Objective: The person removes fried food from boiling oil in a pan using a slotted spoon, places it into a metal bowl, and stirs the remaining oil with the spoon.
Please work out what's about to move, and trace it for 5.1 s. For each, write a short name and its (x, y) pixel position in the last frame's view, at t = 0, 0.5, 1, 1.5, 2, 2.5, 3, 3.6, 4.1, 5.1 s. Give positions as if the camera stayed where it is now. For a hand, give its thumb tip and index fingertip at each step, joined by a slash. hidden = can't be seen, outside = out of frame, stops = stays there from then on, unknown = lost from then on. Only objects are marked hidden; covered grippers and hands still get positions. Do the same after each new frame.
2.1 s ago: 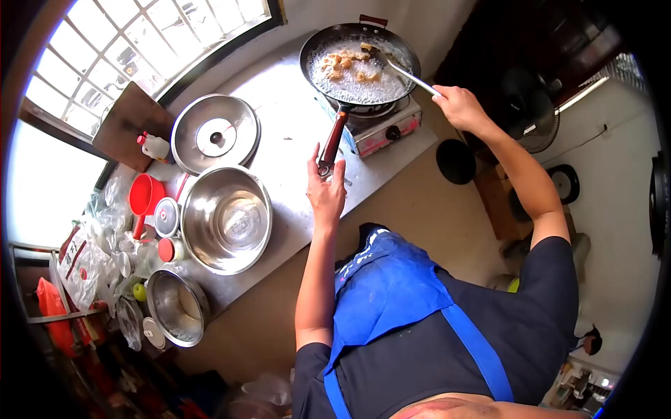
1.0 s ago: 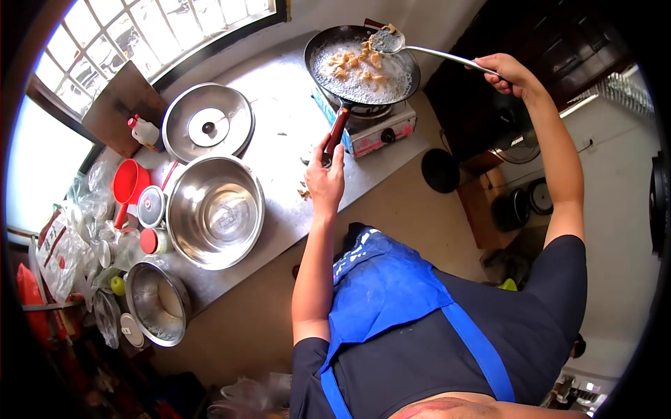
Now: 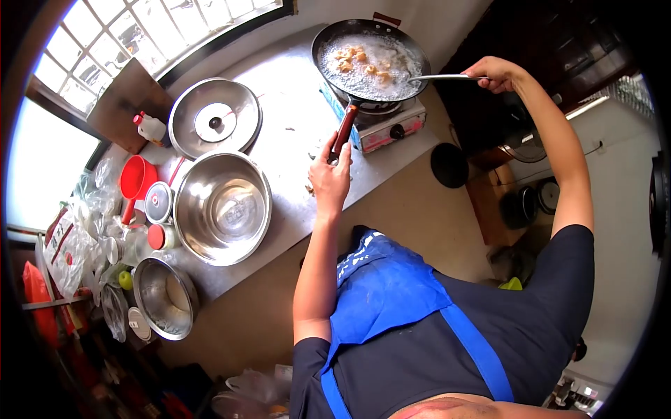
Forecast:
long metal slotted spoon: (432, 78) (400, 86) (394, 81) (386, 83) (382, 85) (376, 87) (373, 86) (382, 84) (397, 67) (401, 89)
batch of fried food pieces: (360, 62) (351, 55) (354, 53) (345, 52) (345, 51) (344, 50) (344, 48) (355, 41) (368, 24) (374, 45)
left hand: (348, 146)/(336, 132) (347, 146)/(334, 132) (347, 148)/(334, 134) (347, 147)/(334, 133) (348, 147)/(335, 133) (349, 148)/(334, 134) (348, 148)/(335, 135) (350, 147)/(335, 135) (320, 208)/(325, 204) (241, 248)/(251, 249)
right hand: (470, 75)/(463, 79) (430, 100)/(423, 99) (425, 110)/(422, 99) (411, 108)/(409, 99) (412, 105)/(403, 100) (406, 108)/(396, 105) (402, 111)/(394, 116) (412, 115)/(403, 119) (435, 103)/(425, 106) (436, 124)/(426, 126)

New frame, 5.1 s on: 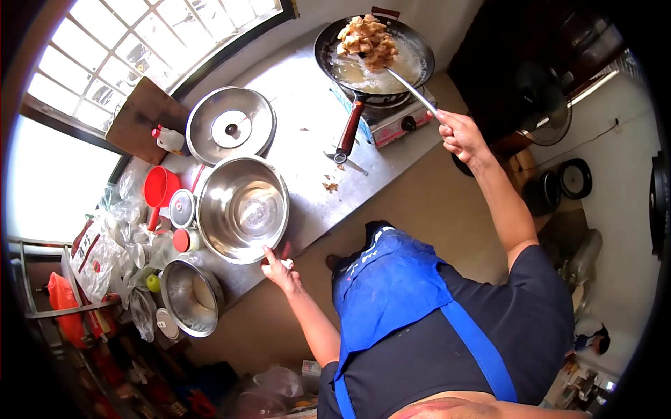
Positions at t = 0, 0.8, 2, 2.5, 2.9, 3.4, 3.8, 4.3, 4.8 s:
left hand: (262, 246)/(271, 246) (275, 245)/(283, 249) (328, 237)/(333, 241) (329, 236)/(333, 240) (330, 236)/(334, 239) (405, 166)/(405, 164) (422, 123)/(429, 128) (425, 123)/(418, 114) (418, 120)/(429, 127)
right hand: (441, 112)/(431, 116) (442, 112)/(432, 116) (441, 108)/(431, 111) (448, 104)/(438, 106) (445, 107)/(436, 108) (427, 118)/(418, 119) (425, 120)/(414, 123) (427, 125)/(414, 123) (427, 125)/(415, 126)

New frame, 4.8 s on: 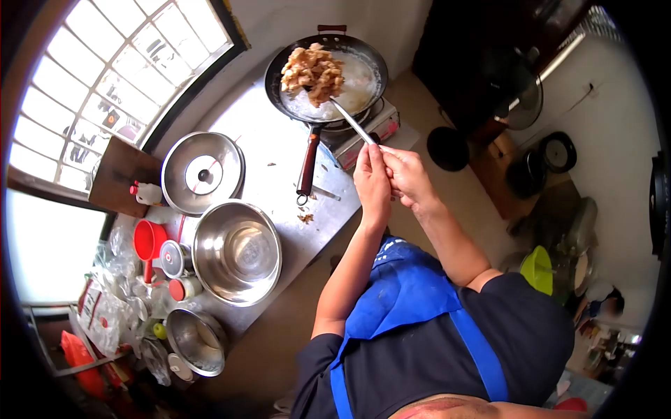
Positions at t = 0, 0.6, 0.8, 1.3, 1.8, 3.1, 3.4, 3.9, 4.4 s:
long metal slotted spoon: (344, 113) (353, 114) (350, 115) (352, 115) (352, 115) (347, 110) (347, 109) (354, 110) (362, 107)
batch of fried food pieces: (312, 72) (323, 73) (321, 74) (321, 76) (322, 75) (317, 72) (318, 71) (332, 71) (345, 68)
left hand: (372, 147)/(386, 151) (370, 142)/(387, 151) (370, 143)/(386, 151) (374, 145)/(390, 153) (379, 145)/(393, 154) (375, 141)/(389, 146) (373, 140)/(387, 146) (367, 138)/(383, 146) (369, 131)/(384, 138)
right hand: (383, 150)/(371, 153) (382, 147)/(370, 155) (380, 148)/(367, 152) (383, 150)/(372, 158) (387, 151)/(373, 155) (382, 145)/(369, 148) (381, 144)/(369, 150) (374, 144)/(363, 153) (375, 135)/(367, 151)

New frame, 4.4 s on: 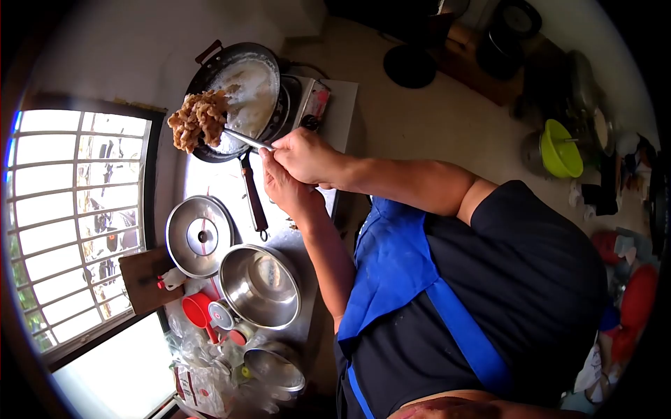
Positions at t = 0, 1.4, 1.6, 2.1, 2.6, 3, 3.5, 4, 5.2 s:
long metal slotted spoon: (241, 137) (237, 128) (237, 128) (236, 127) (232, 139) (230, 139) (234, 124) (229, 113) (221, 118)
large steel mixing bowl: (260, 286) (260, 286) (260, 286) (260, 286) (260, 286) (260, 286) (257, 293) (208, 276) (193, 239)
batch of fried food pieces: (199, 119) (193, 109) (193, 110) (192, 110) (173, 134) (181, 145) (182, 127) (177, 124) (167, 133)
left hand: (262, 154)/(283, 146) (257, 147)/(279, 140) (259, 147)/(280, 139) (262, 145)/(283, 139) (276, 161)/(277, 143) (292, 295)/(303, 284) (284, 327)/(284, 327) (230, 324)/(229, 325) (203, 293)/(198, 291)
right hand: (270, 151)/(276, 168) (266, 143)/(269, 158) (266, 144)/(270, 158) (272, 144)/(272, 158) (277, 142)/(276, 151) (282, 135)/(278, 139) (285, 122)/(281, 127) (284, 104)/(280, 109) (288, 107)/(282, 111)

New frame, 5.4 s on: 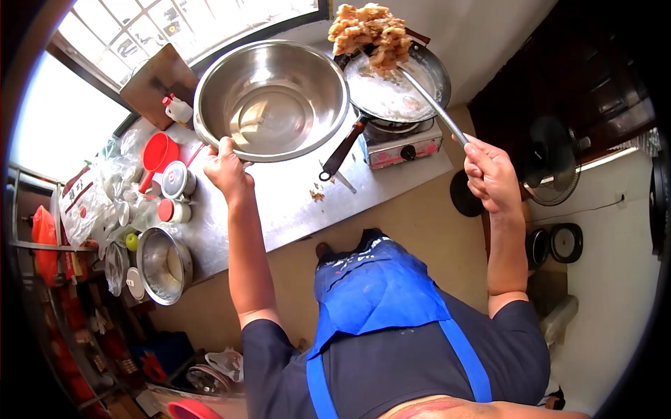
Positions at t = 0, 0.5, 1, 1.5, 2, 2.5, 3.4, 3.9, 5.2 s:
long metal slotted spoon: (417, 86) (305, 130) (281, 135) (319, 91) (440, 61) (438, 76) (429, 79) (421, 87) (431, 73)
large steel mixing bowl: (272, 101) (259, 117) (241, 153) (268, 139) (272, 123) (242, 181) (243, 238) (248, 229) (243, 199)
batch of fried food pieces: (370, 35) (247, 114) (230, 167) (253, 151) (257, 137) (234, 192) (238, 248) (242, 238) (240, 214)
left hand: (227, 138)/(226, 133) (220, 167)/(219, 163) (215, 210)/(216, 212) (226, 194)/(223, 192) (231, 178)/(228, 177) (219, 243)/(219, 243) (238, 289)/(237, 287) (237, 282)/(237, 279) (247, 248)/(256, 248)
right hand: (468, 145)/(455, 138) (365, 160)/(351, 159) (359, 162)/(349, 149) (424, 139)/(408, 123) (485, 97)/(475, 94) (464, 100)/(464, 99) (450, 102)/(451, 106) (442, 111)/(445, 124) (463, 95)/(461, 92)

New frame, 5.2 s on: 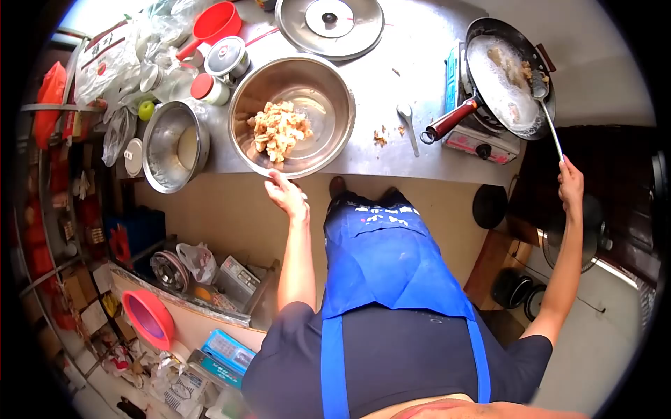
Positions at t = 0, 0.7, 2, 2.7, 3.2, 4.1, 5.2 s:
long metal slotted spoon: (548, 117) (543, 118) (558, 121) (583, 112) (558, 108) (530, 104) (534, 76)
left hand: (271, 172)/(282, 175) (460, 163)/(451, 118) (462, 133)/(460, 111) stops
right hand: (561, 162)/(559, 155) (550, 149)/(543, 148) (579, 159)/(574, 149) (599, 154)/(599, 144) (572, 148)/(569, 140) (528, 135)/(530, 133) (549, 113)/(548, 100)

